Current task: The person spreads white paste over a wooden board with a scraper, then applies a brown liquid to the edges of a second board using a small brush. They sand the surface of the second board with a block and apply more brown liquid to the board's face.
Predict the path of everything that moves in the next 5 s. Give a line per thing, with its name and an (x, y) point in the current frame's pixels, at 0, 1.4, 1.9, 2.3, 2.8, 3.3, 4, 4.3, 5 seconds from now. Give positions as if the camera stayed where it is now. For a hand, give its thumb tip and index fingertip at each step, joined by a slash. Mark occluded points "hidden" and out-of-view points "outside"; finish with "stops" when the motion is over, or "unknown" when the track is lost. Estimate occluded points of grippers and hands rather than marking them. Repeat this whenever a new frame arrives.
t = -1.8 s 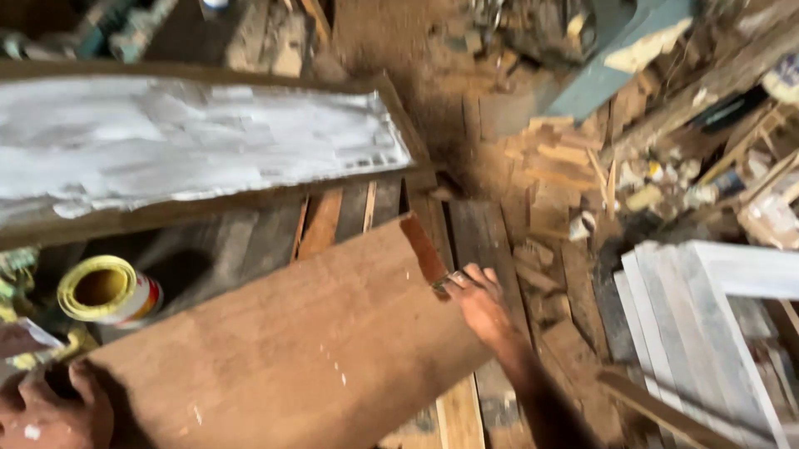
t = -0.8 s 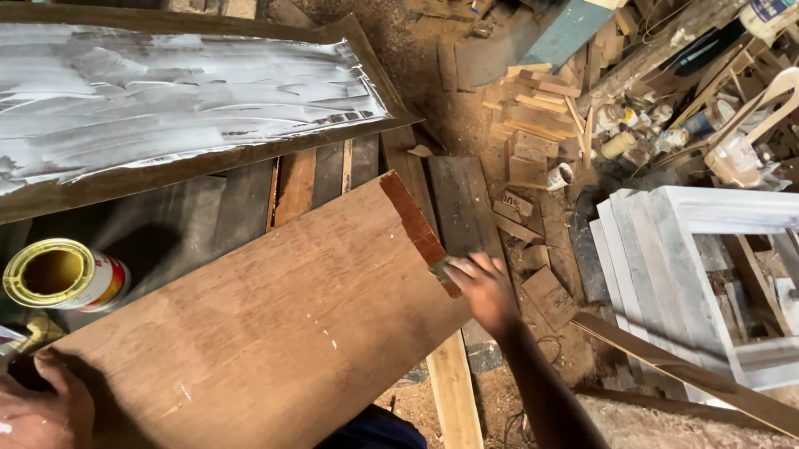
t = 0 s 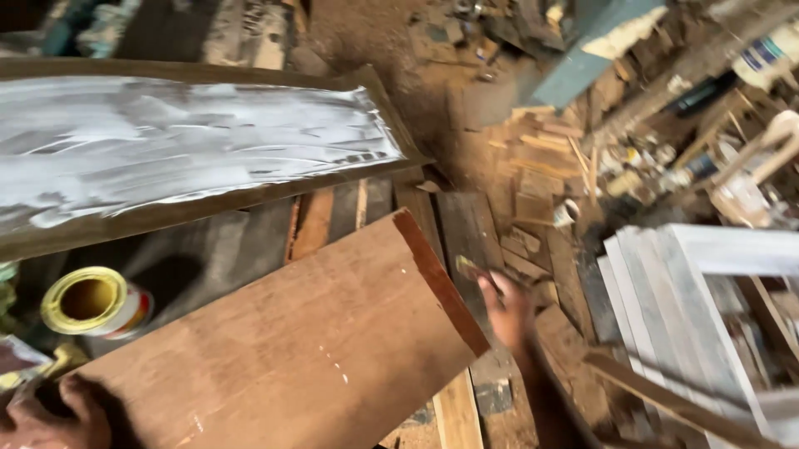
small dark red glue scraper: (472, 269) (385, 253) (386, 232) (417, 216) (423, 215) (418, 221) (405, 224) (411, 218) (396, 231)
left hand: (69, 401)/(47, 402) (66, 420)/(39, 423) (62, 419)/(40, 431) (64, 412)/(34, 429) (62, 414)/(34, 430) (65, 410)/(41, 424) (66, 406)/(41, 419) stops
right hand: (481, 278)/(482, 268) (398, 251)/(388, 242) (407, 231)/(392, 232) (438, 226)/(415, 221) (434, 216)/(415, 221) (430, 229)/(409, 223) (421, 223)/(403, 224) (433, 218)/(414, 215) (420, 230)/(396, 235)

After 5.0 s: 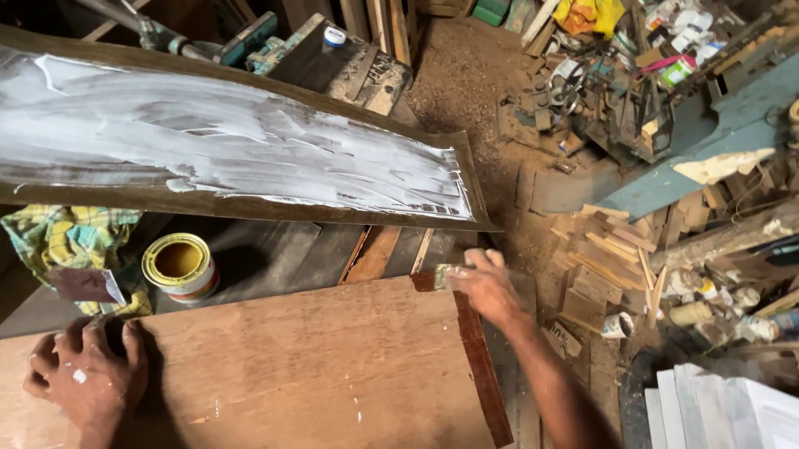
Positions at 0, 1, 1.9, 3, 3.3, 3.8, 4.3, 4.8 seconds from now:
small dark red glue scraper: (447, 277) (490, 418) (166, 241) outside outside outside (486, 417) (485, 409)
left hand: (125, 332)/(100, 338) (99, 321)/(55, 310) (91, 345)/(73, 316) (85, 345)/(61, 328) (68, 355)/(52, 338) (68, 360)/(53, 346) (66, 358)/(50, 345) (82, 350)/(56, 339)
right hand: (469, 283)/(446, 280) (503, 418)/(488, 405) (167, 237)/(174, 227) outside outside outside/(433, 444) (492, 436)/(486, 420) (496, 423)/(490, 412)

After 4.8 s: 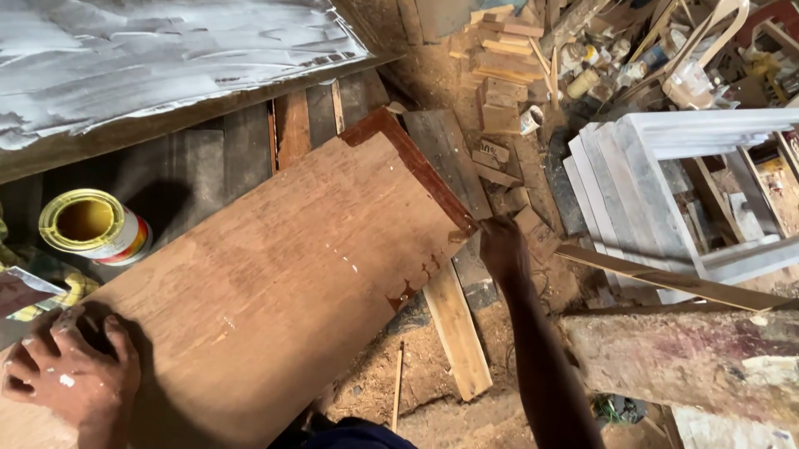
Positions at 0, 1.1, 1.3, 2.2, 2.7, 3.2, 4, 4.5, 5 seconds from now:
small dark red glue scraper: (474, 226) (407, 278) (382, 306) (401, 289) (473, 243) (479, 217) (353, 338) (154, 199) (128, 211)
left hand: (106, 344)/(73, 347) (119, 319)/(84, 325) (113, 320)/(78, 324) (275, 285)/(268, 255) (314, 244)/(305, 220) (316, 239)/(307, 214) (304, 251)/(297, 225) (229, 308)/(223, 289) (220, 317)/(213, 291)
right hand: (487, 232)/(480, 226) (418, 281)/(403, 268) (400, 304)/(386, 298) (410, 299)/(405, 293) (477, 258)/(472, 248) (491, 229)/(485, 221) (362, 359)/(345, 337) (180, 200)/(182, 187) (137, 205)/(134, 200)

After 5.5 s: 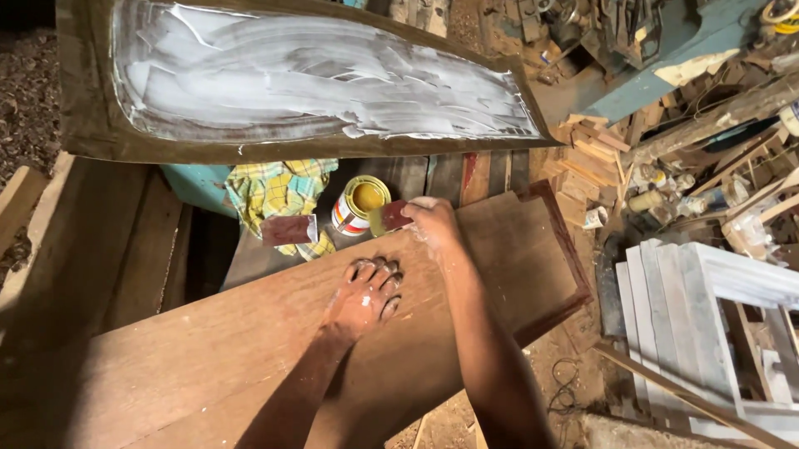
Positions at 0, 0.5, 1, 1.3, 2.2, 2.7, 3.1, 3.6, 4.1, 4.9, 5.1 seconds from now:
small dark red glue scraper: (392, 217) (484, 337) (435, 349) (473, 319) (416, 361) outside (464, 377) (489, 362) (401, 406) (516, 320) (496, 319)
left hand: (396, 301)/(396, 278) (390, 281)/(390, 263) (393, 254)/(391, 244) (373, 259)/(374, 247) (188, 365)/(172, 352) (140, 448)/(124, 419) outside/(127, 429) outside/(125, 435) (164, 448)/(141, 422) (158, 448)/(135, 425) (156, 448)/(134, 427)
right hand: (407, 208)/(403, 208) (500, 342)/(490, 334) (456, 350)/(456, 346) (487, 319)/(488, 321) (424, 364)/(421, 354) outside (480, 400)/(476, 391) (498, 379)/(495, 366) (423, 418)/(419, 408) (526, 330)/(521, 318) (516, 321)/(511, 312)

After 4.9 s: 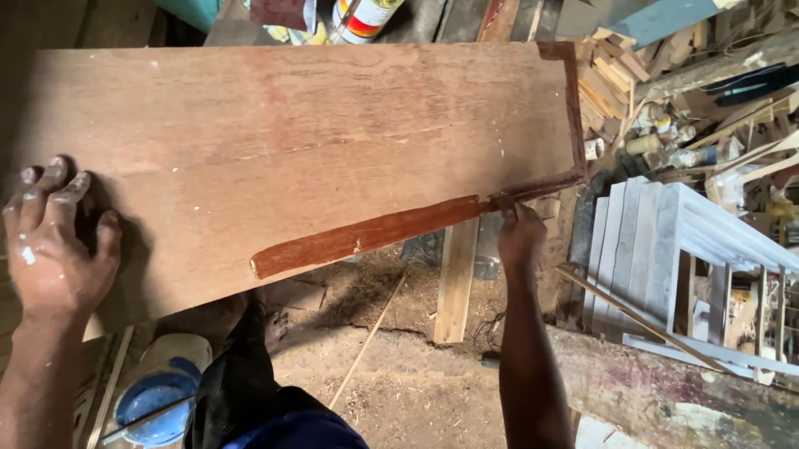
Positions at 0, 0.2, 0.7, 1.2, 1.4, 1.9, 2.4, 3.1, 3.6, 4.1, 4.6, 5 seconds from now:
small dark red glue scraper: (502, 202) (482, 201) (466, 211) (261, 269) (208, 289) (211, 303) (251, 288) (143, 353) (131, 311) (102, 291) outside outside
left hand: (107, 219)/(81, 186) (106, 217)/(79, 185) (97, 216)/(84, 175) (71, 223)/(61, 173) (62, 250)/(13, 206) (69, 307)/(64, 296) (64, 319)/(59, 306) (33, 335)/(78, 318) (3, 359)/(12, 322) (44, 424)/(48, 393) outside/(113, 426) (137, 401)/(142, 381)
right hand: (510, 213)/(508, 201) (501, 205)/(498, 197) (470, 216)/(469, 206) (257, 282)/(256, 268) (241, 301)/(226, 287) (252, 313)/(229, 307) (285, 295)/(261, 292) (180, 353)/(146, 354) (155, 303)/(120, 310) (107, 281)/(82, 265) outside outside

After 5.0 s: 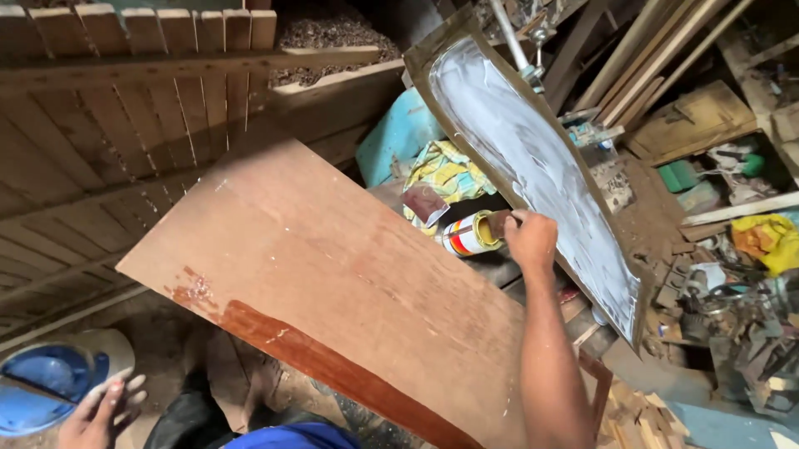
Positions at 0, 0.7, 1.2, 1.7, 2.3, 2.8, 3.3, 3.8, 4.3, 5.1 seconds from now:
small dark red glue scraper: (498, 224) (490, 227) (504, 254) (245, 286) (75, 375) (196, 424) (91, 381) (81, 341) (170, 412) (220, 398)
left hand: (116, 385)/(128, 373) (131, 375)/(147, 362) (132, 372)/(150, 362) (174, 377)/(185, 360) outside/(95, 439) outside/(84, 437) outside/(93, 441) outside/(89, 444) outside/(84, 445) (141, 381)/(177, 357)
right hand: (510, 217)/(514, 211) (493, 217)/(497, 211) (519, 248)/(515, 247) (267, 286)/(263, 274) (115, 372)/(69, 377) (221, 407)/(185, 412) (131, 375)/(93, 378) (109, 334)/(87, 339) (200, 395)/(160, 403) (249, 404)/(224, 401)

